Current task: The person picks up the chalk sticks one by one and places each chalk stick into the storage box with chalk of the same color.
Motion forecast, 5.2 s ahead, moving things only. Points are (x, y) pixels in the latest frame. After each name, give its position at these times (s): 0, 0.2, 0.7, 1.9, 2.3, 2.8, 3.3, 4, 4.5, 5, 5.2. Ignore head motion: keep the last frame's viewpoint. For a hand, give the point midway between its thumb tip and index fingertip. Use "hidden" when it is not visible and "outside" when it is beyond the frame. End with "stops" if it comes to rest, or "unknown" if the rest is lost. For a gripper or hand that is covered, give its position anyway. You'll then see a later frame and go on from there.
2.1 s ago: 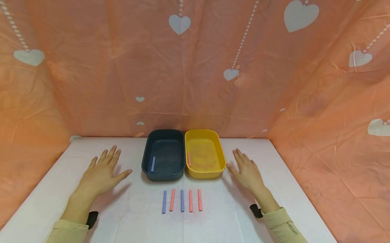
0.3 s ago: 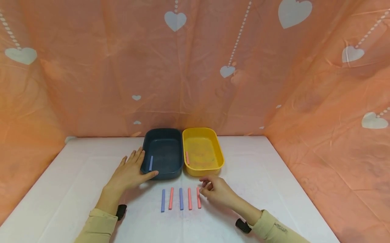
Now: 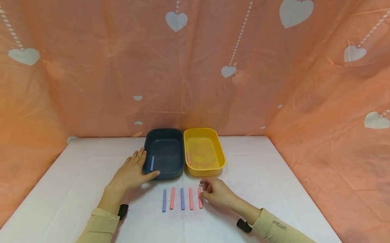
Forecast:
pink chalk stick: (200, 198) (200, 198) (200, 198) (199, 198) (198, 194) (198, 182) (201, 168) (198, 156) (196, 155) (193, 157) (193, 158)
right hand: (198, 190) (196, 192) (196, 194) (195, 193) (195, 188) (195, 177) (198, 163) (196, 151) (193, 149) (191, 153) (191, 154)

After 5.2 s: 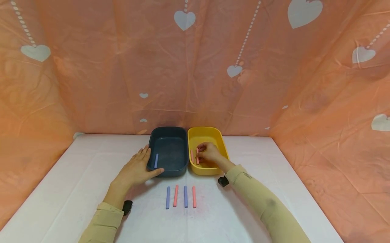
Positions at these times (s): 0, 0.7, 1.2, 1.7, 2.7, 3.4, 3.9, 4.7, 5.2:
right hand: (195, 153) (193, 153) (194, 153) (195, 152) (194, 172) (191, 189) stops

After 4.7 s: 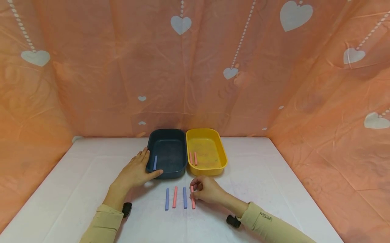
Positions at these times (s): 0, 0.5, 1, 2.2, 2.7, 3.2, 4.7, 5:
pink chalk stick: (193, 198) (193, 198) (193, 193) (198, 163) (197, 155) (198, 153) (200, 158) (200, 158)
right hand: (189, 192) (188, 192) (189, 187) (195, 157) (195, 150) (195, 149) (197, 155) (197, 154)

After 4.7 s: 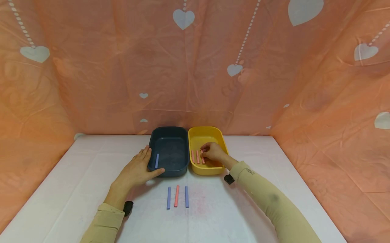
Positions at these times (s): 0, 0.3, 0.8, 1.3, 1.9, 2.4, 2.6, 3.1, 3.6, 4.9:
right hand: (199, 153) (199, 153) (200, 152) (199, 156) (195, 170) (189, 183) (186, 188) (183, 192) stops

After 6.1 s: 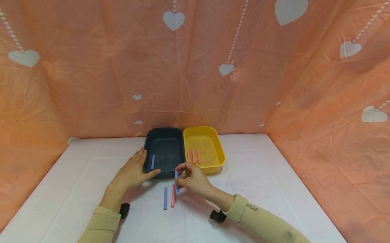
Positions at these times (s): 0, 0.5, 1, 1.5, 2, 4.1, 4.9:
blue chalk stick: (177, 182) (173, 172) (168, 162) (161, 158) (157, 157) (157, 162) (157, 162)
right hand: (173, 176) (170, 166) (166, 157) (158, 152) (154, 152) (154, 154) (157, 159)

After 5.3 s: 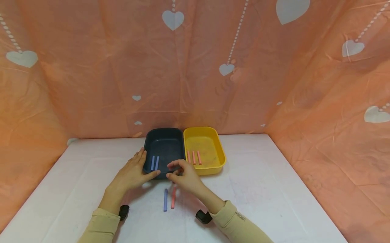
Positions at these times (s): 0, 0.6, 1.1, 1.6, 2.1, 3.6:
pink chalk stick: (173, 198) (173, 198) (173, 198) (173, 198) (172, 198) (175, 187)
right hand: (165, 171) (168, 190) (170, 193) (170, 195) (169, 193) (171, 180)

